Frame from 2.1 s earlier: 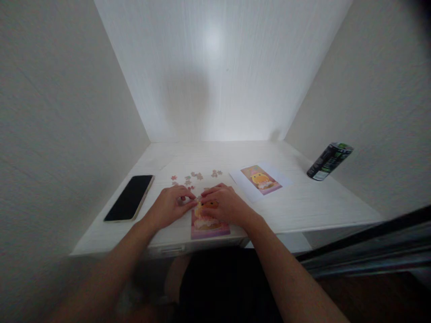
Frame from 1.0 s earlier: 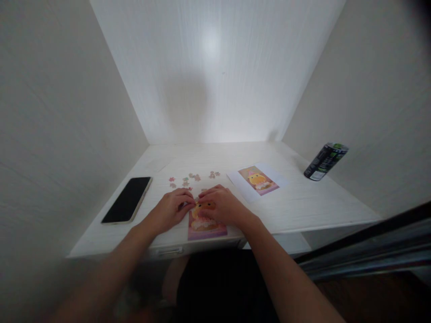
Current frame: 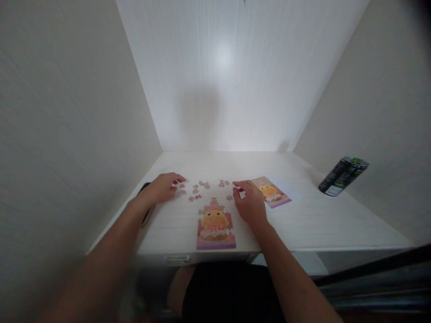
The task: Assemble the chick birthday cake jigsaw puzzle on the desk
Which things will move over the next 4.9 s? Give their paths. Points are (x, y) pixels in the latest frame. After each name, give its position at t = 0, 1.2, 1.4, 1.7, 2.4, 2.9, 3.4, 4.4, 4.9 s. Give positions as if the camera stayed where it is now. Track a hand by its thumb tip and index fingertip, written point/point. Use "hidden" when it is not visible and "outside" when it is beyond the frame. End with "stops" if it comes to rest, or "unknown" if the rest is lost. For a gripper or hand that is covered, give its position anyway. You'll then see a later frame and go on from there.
pink jigsaw piece: (198, 196) (201, 210) (201, 215) (200, 215) (216, 211) (219, 215) (230, 205) (230, 207) (230, 221)
left hand: (176, 188)/(184, 182) (197, 209)/(201, 210) (198, 216)/(202, 219) (197, 217)/(201, 219) (219, 216)/(214, 209) (218, 220)/(216, 211) (219, 221)/(222, 210) (219, 229)/(221, 214) (219, 228)/(219, 214)
right hand: (237, 189)/(232, 184) (232, 192)/(227, 186) (232, 193)/(226, 186) (233, 193)/(227, 187) (221, 214)/(218, 215) (222, 215)/(221, 216) (233, 206)/(231, 205) (233, 208)/(233, 211) (232, 222)/(232, 225)

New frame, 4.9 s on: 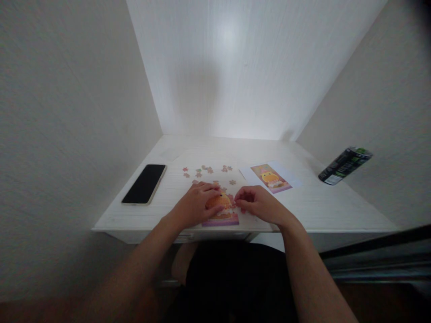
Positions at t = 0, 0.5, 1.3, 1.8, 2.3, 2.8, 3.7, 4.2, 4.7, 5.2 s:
pink jigsaw piece: (234, 203) (233, 205) (230, 207) (234, 202) hidden hidden (235, 202) (238, 202) (237, 192) (240, 193)
left hand: (223, 208)/(223, 196) (218, 202)/(222, 198) (220, 206)/(223, 196) (220, 204)/(223, 199) (228, 222)/(232, 206) (228, 220)/(229, 202) (228, 223)/(228, 203) (226, 221)/(227, 201) (242, 200)/(236, 197) (244, 206)/(236, 199)
right hand: (236, 203)/(236, 206) (236, 208)/(234, 210) (233, 209)/(235, 211) (237, 201)/(238, 205) (229, 213)/(232, 207) (230, 208)/(232, 202) (236, 197)/(241, 195) (238, 198)/(244, 194) (242, 188)/(248, 185) (246, 193)/(252, 189)

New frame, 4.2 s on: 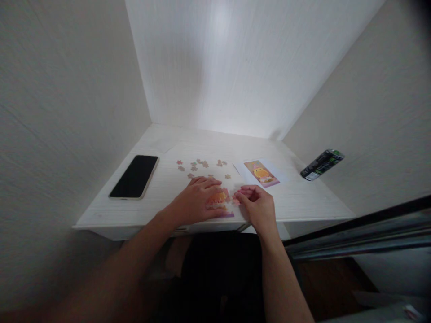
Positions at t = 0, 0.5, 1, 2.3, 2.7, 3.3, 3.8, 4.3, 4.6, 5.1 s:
pink jigsaw piece: (235, 196) (237, 186) (241, 188) (237, 199) (232, 205) (228, 201) hidden hidden hidden (231, 190)
left hand: (226, 214)/(226, 195) (244, 194)/(235, 191) (246, 200)/(236, 193) (241, 206)/(234, 200) (230, 221)/(234, 211) (228, 220)/(231, 212) (224, 218)/(228, 200) (227, 221)/(224, 202) (227, 222)/(224, 203) (225, 214)/(227, 198)
right hand: (237, 192)/(241, 189) (244, 183)/(248, 180) (247, 187)/(252, 183) (239, 199)/(235, 197) (235, 205)/(233, 209) (230, 202)/(232, 201) (227, 197)/(232, 194) (228, 199)/(233, 194) (226, 196)/(231, 193) (233, 194)/(231, 189)

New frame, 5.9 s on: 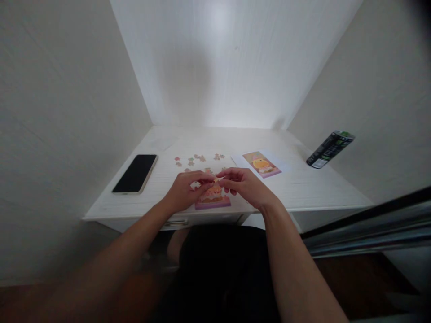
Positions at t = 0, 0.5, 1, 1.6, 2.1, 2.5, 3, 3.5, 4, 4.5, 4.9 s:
pink jigsaw piece: (216, 179) (209, 172) (198, 175) (196, 179) (198, 179) (198, 182) (199, 183) (198, 181) hidden hidden hidden
pink jigsaw piece: hidden hidden hidden hidden hidden hidden hidden (238, 183) (237, 184) (235, 186) (230, 188)
left hand: (212, 186)/(215, 181) (209, 175)/(207, 171) (198, 176)/(197, 174) (194, 179)/(198, 180) (197, 180)/(200, 181) (197, 187)/(201, 185) (198, 190)/(201, 187) (207, 203)/(202, 177) (206, 203)/(202, 178) (207, 203)/(204, 179) (212, 205)/(218, 190)
right hand: (220, 183)/(216, 180) (217, 178)/(218, 180) (219, 175)/(218, 175) (219, 184)/(216, 182) (210, 195)/(210, 189) (210, 195)/(210, 188) (211, 195)/(209, 189) (240, 185)/(239, 180) (238, 187)/(235, 180) (237, 187)/(232, 180) (234, 188)/(228, 183)

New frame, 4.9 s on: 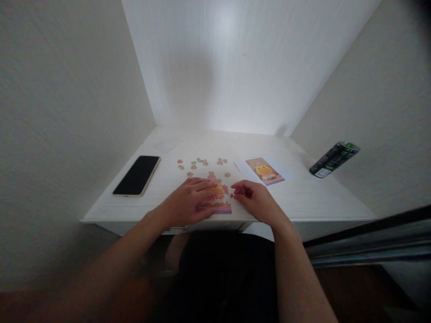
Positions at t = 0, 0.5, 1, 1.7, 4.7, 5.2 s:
pink jigsaw piece: (233, 195) (225, 195) (225, 195) (225, 194) (225, 189) (225, 189)
pink jigsaw piece: (180, 161) (180, 161) (180, 161) (180, 161) (215, 171) (225, 186)
right hand: (237, 195)/(231, 189) (229, 197)/(223, 195) (229, 197)/(223, 196) (227, 197)/(223, 196) (216, 170)/(214, 170) (228, 185)/(230, 189)

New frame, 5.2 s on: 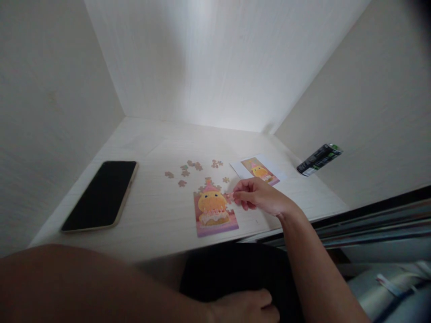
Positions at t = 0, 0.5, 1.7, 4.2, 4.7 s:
pink jigsaw piece: (230, 196) (232, 207) stops
left hand: outside (271, 298)/(269, 283) (274, 288)/(271, 269) unknown
right hand: (234, 197)/(236, 200) (233, 209)/(242, 214) (229, 185)/(236, 192) (205, 173)/(200, 169) (218, 169)/(213, 164)

